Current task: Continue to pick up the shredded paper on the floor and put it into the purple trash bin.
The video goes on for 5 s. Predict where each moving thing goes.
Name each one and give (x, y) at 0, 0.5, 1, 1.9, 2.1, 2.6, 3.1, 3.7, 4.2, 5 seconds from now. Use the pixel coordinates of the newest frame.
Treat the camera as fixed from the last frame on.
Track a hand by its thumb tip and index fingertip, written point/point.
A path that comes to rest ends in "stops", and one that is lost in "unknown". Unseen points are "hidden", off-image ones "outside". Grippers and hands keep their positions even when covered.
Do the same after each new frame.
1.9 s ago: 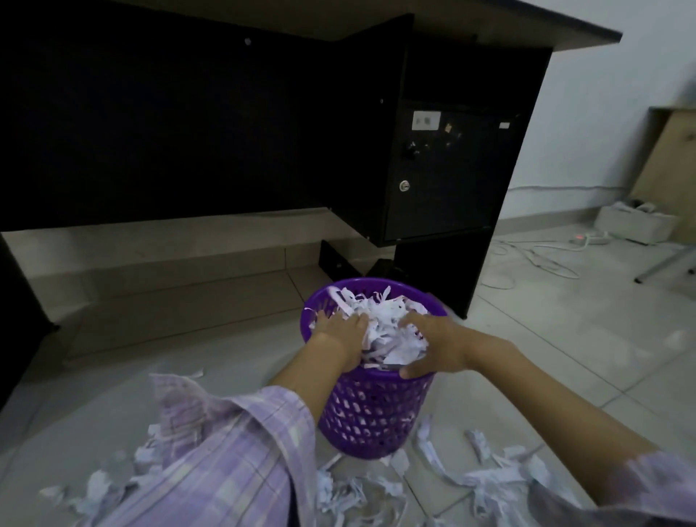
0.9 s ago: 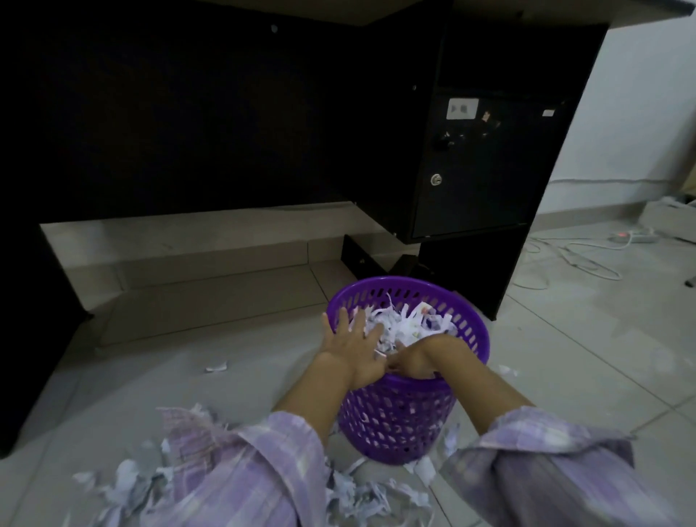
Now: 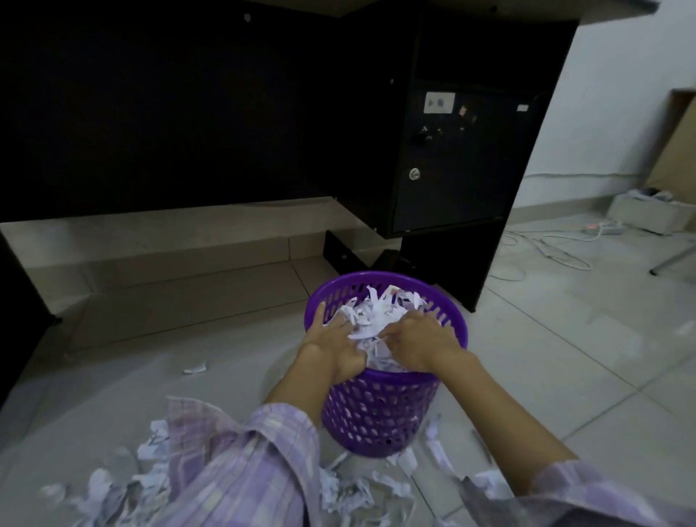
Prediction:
bunch of white shredded paper: hidden hidden outside (507, 509) outside outside outside outside outside outside
left hand: (363, 342)/(366, 323) (366, 347)/(363, 330) (427, 404)/(422, 400) (467, 509)/(462, 460) (454, 508)/(456, 458) outside outside outside outside outside
right hand: (387, 335)/(378, 332) (403, 335)/(400, 328) (493, 427)/(481, 430) (495, 489)/(506, 473) (455, 522)/(450, 502) outside outside outside outside outside

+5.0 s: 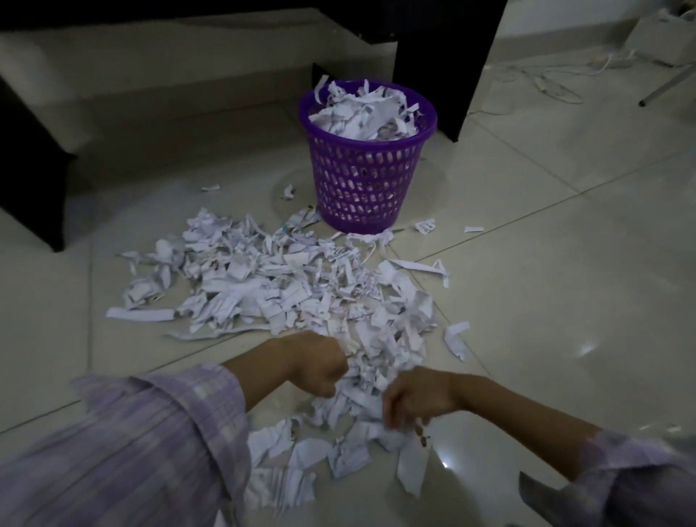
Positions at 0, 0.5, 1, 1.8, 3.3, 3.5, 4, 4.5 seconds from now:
bunch of white shredded paper: (368, 375) (342, 359) (338, 334) (338, 334) (359, 329) (343, 319) (325, 303) (292, 292)
left hand: (335, 382)/(325, 376) (325, 414)/(333, 401) (325, 386)/(321, 379) (195, 404)/(200, 392) (329, 371)/(349, 353) (318, 367)/(318, 363) (299, 294)/(296, 289) (260, 284)/(235, 246)
right hand: (405, 412)/(389, 424) (388, 390)/(362, 370) (369, 472)/(346, 468) (257, 500)/(242, 492) (382, 376)/(395, 384) (356, 415)/(376, 427) (346, 292)/(343, 294) (307, 307)/(339, 260)

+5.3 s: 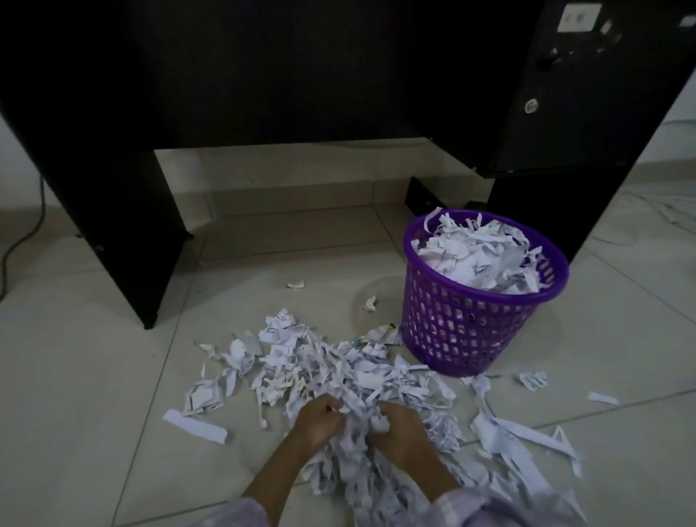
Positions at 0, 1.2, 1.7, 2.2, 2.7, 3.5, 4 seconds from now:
bunch of white shredded paper: (357, 429) (395, 408) (436, 326) (517, 205) (494, 250) (478, 257) (482, 261)
left hand: (338, 415)/(342, 410) (391, 378)/(390, 366) (426, 276)/(448, 289) (473, 163)/(488, 185) (485, 240)/(478, 199) (461, 285)/(470, 266) (480, 279)/(483, 274)
right hand: (367, 430)/(365, 421) (397, 368)/(380, 381) (441, 306)/(426, 298) (542, 182)/(525, 174) (497, 238)/(503, 224) (478, 285)/(474, 255) (480, 301)/(485, 290)

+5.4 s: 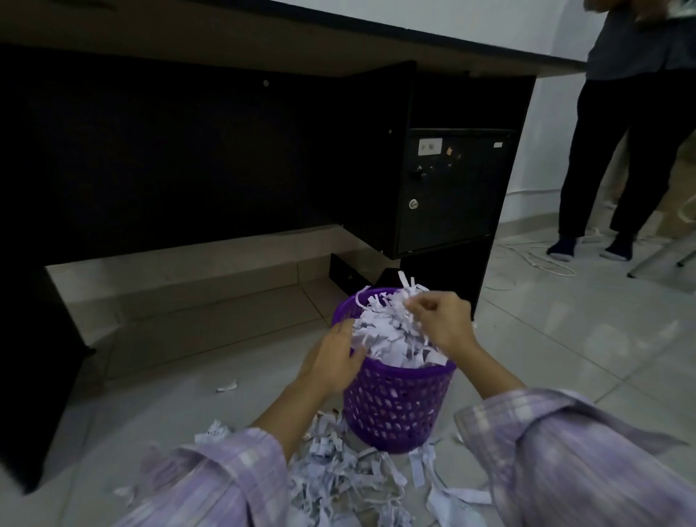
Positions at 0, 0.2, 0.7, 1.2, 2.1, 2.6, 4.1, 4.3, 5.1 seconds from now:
bunch of white shredded paper: (394, 331) (400, 325) (397, 319) (403, 316) (401, 327) stops
bunch of white shredded paper: (337, 462) (337, 462) (337, 462) (337, 462) (283, 494) (267, 492) (261, 487) (285, 488) (299, 472)
left hand: (366, 342)/(361, 322) (372, 327)/(369, 299) (375, 347)/(377, 339) (390, 341)/(383, 339) (262, 462)/(258, 438) (259, 523)/(255, 484) unknown
right hand: (407, 301)/(406, 306) (411, 283)/(410, 284) (403, 353)/(396, 354) (403, 340)/(399, 339) (307, 486)/(313, 439) outside/(290, 452) (275, 439)/(252, 469) (281, 469)/(275, 477) (320, 479)/(302, 458)

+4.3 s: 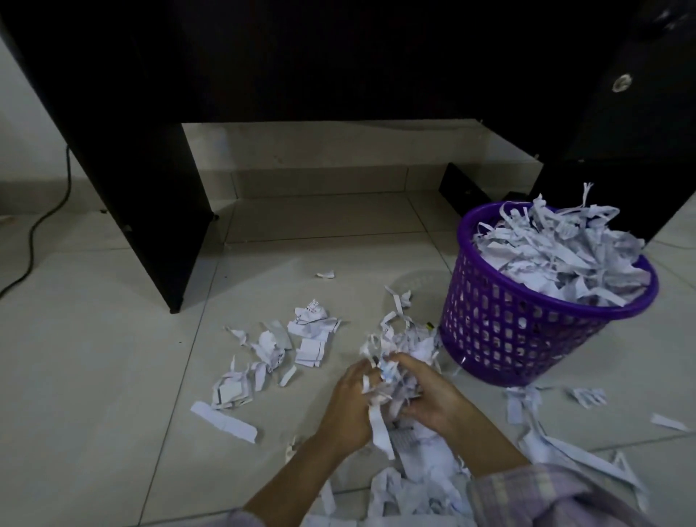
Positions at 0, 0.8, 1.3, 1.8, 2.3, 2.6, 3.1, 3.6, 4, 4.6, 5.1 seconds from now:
bunch of white shredded paper: (389, 380) (404, 371) (397, 384) (400, 380) (454, 313) (546, 221) (532, 252) (553, 247) (547, 248) (552, 255) (557, 248)
left hand: (396, 384)/(386, 359) (392, 348)/(410, 364) (384, 383)/(388, 383) (402, 370)/(407, 368) (452, 308)/(442, 294) (520, 212)/(515, 210) (511, 265)/(506, 253) (525, 279)/(514, 277) (520, 276)/(505, 278) (506, 275)/(497, 281) (525, 278)/(512, 280)
right hand: (380, 362)/(371, 366) (414, 383)/(398, 358) (405, 369)/(391, 357) (400, 372)/(404, 348) (473, 317)/(475, 280) (562, 213)/(571, 177) (534, 283)/(541, 250) (532, 293)/(532, 301) (553, 294)/(522, 298) (539, 300)/(520, 309) (590, 289)/(560, 283)

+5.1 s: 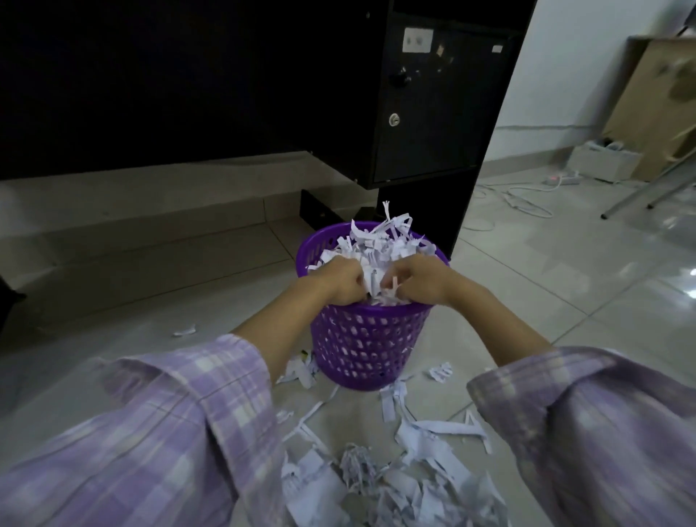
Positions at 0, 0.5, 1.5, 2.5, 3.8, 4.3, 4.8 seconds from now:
bunch of white shredded paper: (386, 484) (386, 484) outside (354, 480) (369, 484) (386, 454) (372, 458)
left hand: (358, 293)/(350, 297) (368, 329)/(372, 334) outside/(360, 519) (372, 467)/(335, 433) (334, 449)/(295, 428) (408, 460)/(381, 414) (372, 439)/(359, 423)
right hand: (403, 291)/(382, 291) (470, 354)/(451, 349) outside/(384, 505) outside/(368, 411) (400, 516)/(392, 489) (385, 470)/(382, 447) (372, 439)/(368, 413)

